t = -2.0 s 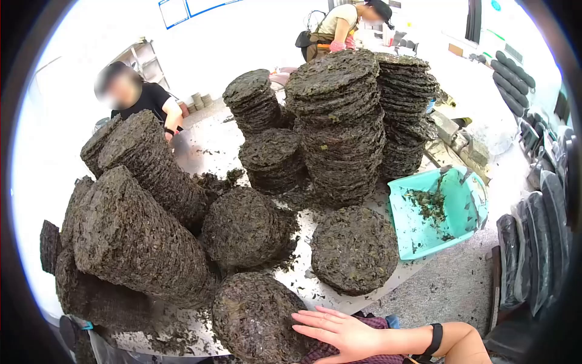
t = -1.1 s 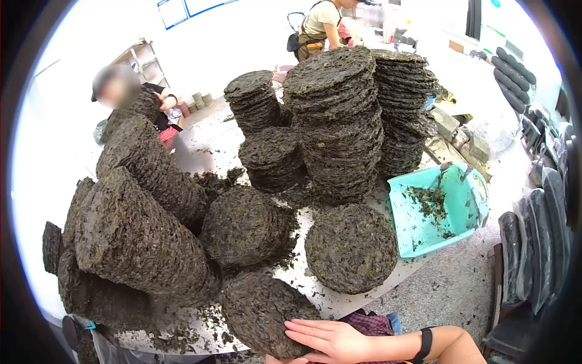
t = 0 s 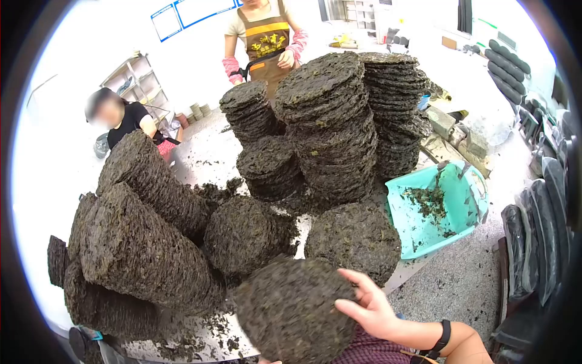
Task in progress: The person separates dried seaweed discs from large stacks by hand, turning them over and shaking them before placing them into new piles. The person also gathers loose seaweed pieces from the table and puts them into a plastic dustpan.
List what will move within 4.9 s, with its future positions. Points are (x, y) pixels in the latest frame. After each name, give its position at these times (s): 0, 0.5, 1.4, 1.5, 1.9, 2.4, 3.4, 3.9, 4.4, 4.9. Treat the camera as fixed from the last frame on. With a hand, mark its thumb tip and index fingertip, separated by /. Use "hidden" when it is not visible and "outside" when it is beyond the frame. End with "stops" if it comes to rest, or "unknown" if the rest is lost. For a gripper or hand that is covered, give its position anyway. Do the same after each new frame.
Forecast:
dried seaweed disc: (296, 310) (358, 249) (358, 249) (358, 249) (352, 251) (346, 269) hidden (224, 128) hidden hidden
short stack of seaweed discs: (353, 242) (353, 242) (353, 242) (353, 242) (357, 251) (346, 270) hidden (256, 146) stops
short stack of seaweed discs: (246, 237) (246, 237) (246, 237) (246, 237) (246, 237) (246, 237) (246, 237) (246, 237) (268, 247) (262, 304)
left hand: (280, 363)/(277, 335) (364, 319)/(353, 281) (351, 297)/(331, 264) (334, 284)/(293, 248) (331, 261)/(301, 244) (308, 275)/(311, 271) unknown
right hand: (339, 306)/(342, 272) (376, 228)/(369, 210) (442, 198)/(445, 184) (451, 219)/(454, 201) (400, 221)/(394, 218) (392, 264)/(385, 265) unknown

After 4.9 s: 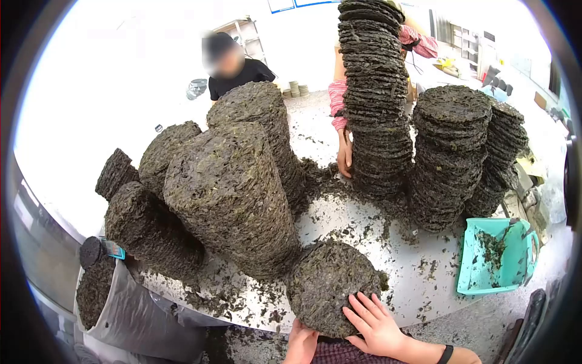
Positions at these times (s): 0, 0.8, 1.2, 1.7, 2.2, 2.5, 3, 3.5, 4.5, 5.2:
short stack of seaweed discs: (333, 288) (308, 300) (301, 304) (320, 295) (312, 295) (307, 298) (318, 300) (317, 293) (323, 291) (324, 289)
dried seaweed disc: (333, 286) (349, 282) (335, 289) (401, 259) (389, 252) hidden hidden hidden hidden hidden
dried seaweed disc: hidden hidden hidden (323, 294) (373, 266) (403, 251) (403, 251) hidden hidden hidden
dried seaweed disc: hidden hidden hidden hidden hidden (309, 297) (324, 295) (401, 246) (409, 259) hidden
left hand: (312, 328)/(302, 310) (297, 328)/(304, 322) (306, 328)/(284, 319) (313, 327)/(280, 321) (302, 324)/(291, 314) (301, 326)/(274, 319) (312, 324)/(280, 325) (310, 322)/(279, 319) (314, 334)/(285, 314) (314, 333)/(286, 314)
right hand: (350, 339)/(348, 309) (401, 306)/(394, 292) (382, 316)/(374, 299) (390, 311)/(408, 285) (395, 302)/(400, 280) (415, 277)/(425, 266) (373, 331)/(380, 300) (421, 289)/(425, 276) (344, 334)/(340, 307) (347, 332)/(342, 309)

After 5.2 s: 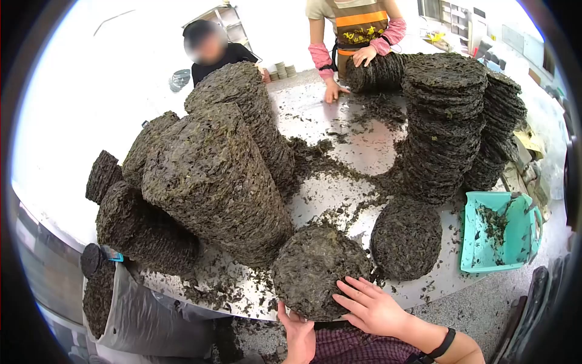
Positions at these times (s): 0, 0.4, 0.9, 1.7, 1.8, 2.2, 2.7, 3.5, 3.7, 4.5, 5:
short stack of seaweed discs: (320, 273) (322, 279) (334, 281) (320, 279) (321, 277) (333, 275) (326, 280) (331, 275) (326, 274) (322, 273) (332, 271)
dried seaweed disc: hidden hidden hidden (325, 278) (326, 276) (339, 273) (412, 227) (424, 233) stops
left hand: (313, 321)/(283, 302) (314, 314)/(284, 299) (340, 318)/(296, 300) (311, 309)/(291, 298) (312, 307)/(296, 295) (315, 326)/(293, 296) (317, 312)/(294, 301) (321, 323)/(296, 293) (320, 321)/(299, 297) (308, 316)/(309, 302) (323, 314)/(313, 298)
right hand: (346, 319)/(339, 296) (351, 322)/(344, 304) (353, 265)/(357, 261) (487, 251)/(487, 243) (439, 280)/(443, 257) (354, 323)/(351, 289) (434, 264)/(437, 250) (355, 326)/(351, 301) (385, 280)/(385, 265) (483, 232)/(488, 225) (363, 314)/(361, 287)

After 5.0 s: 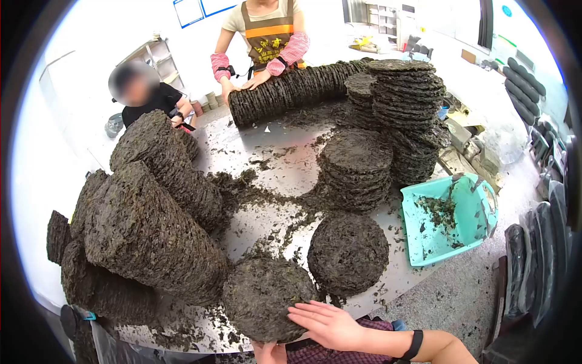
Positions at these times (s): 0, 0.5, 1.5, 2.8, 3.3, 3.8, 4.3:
dried seaweed disc: hidden hidden hidden (273, 300) (274, 296) (282, 274) (358, 239)
right hand: (308, 335)/(295, 311) (373, 280)/(385, 255) (385, 269)/(397, 250) (307, 337)/(303, 306) (303, 331)/(295, 319) (326, 300)/(322, 292) (375, 284)/(377, 269)

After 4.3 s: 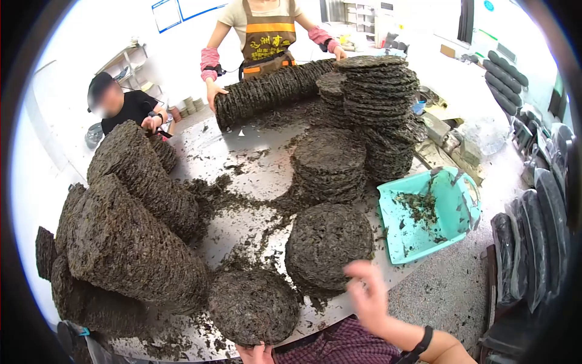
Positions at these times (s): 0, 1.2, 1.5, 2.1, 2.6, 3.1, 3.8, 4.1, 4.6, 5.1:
short stack of seaweed discs: (254, 307) (255, 306) (251, 310) (257, 320) (259, 314) (263, 310) (249, 311) (251, 312) (255, 313) (248, 310)
dried seaweed disc: hidden (249, 289) (252, 303) (326, 244) (331, 245) (331, 245) (331, 245) hidden hidden hidden
dried seaweed disc: hidden hidden hidden hidden (260, 314) (266, 308) (268, 288) (337, 240) (333, 246) (333, 246)
dried seaweed disc: hidden hidden hidden hidden hidden hidden hidden (253, 312) (253, 311) (262, 287)
left hand: (262, 343)/(243, 333) (263, 343)/(247, 334) (260, 348)/(243, 336) (256, 353)/(245, 341) (262, 347)/(250, 334) (276, 347)/(253, 331) (263, 343)/(240, 332) (260, 344)/(239, 335) (272, 348)/(253, 332) (263, 342)/(248, 332)
right hand: (351, 287)/(352, 271) (283, 347)/(269, 320) (293, 316)/(273, 294) (353, 258)/(356, 241) (299, 333)/(290, 307) (284, 347)/(272, 323) (310, 317)/(295, 302) (385, 249)/(388, 233) (281, 347)/(270, 325) (300, 321)/(290, 306)

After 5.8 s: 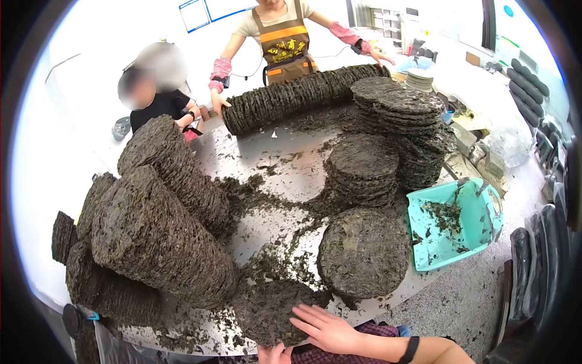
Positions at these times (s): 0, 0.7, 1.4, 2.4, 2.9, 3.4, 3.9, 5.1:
short stack of seaweed discs: (276, 313) (258, 314) hidden hidden hidden hidden hidden hidden
pile of seaweed discs: (364, 253) (364, 253) (366, 255) (352, 252) (329, 244) (283, 193) (277, 172) (277, 172)
dried seaweed disc: (276, 312) (366, 241) hidden hidden hidden hidden hidden hidden
left hand: (283, 345)/(268, 332) (264, 332)/(263, 327) (342, 301)/(354, 269) (340, 278)/(298, 252) (355, 304)/(347, 273) (308, 236)/(304, 197) (299, 263)/(291, 232) (185, 308)/(166, 299)
right hand: (307, 342)/(295, 323) (410, 257)/(412, 236) (426, 275)/(428, 260) (413, 257)/(412, 243) (357, 290)/(364, 261) (366, 293)/(371, 271) (369, 291)/(366, 279) (152, 265)/(135, 230)

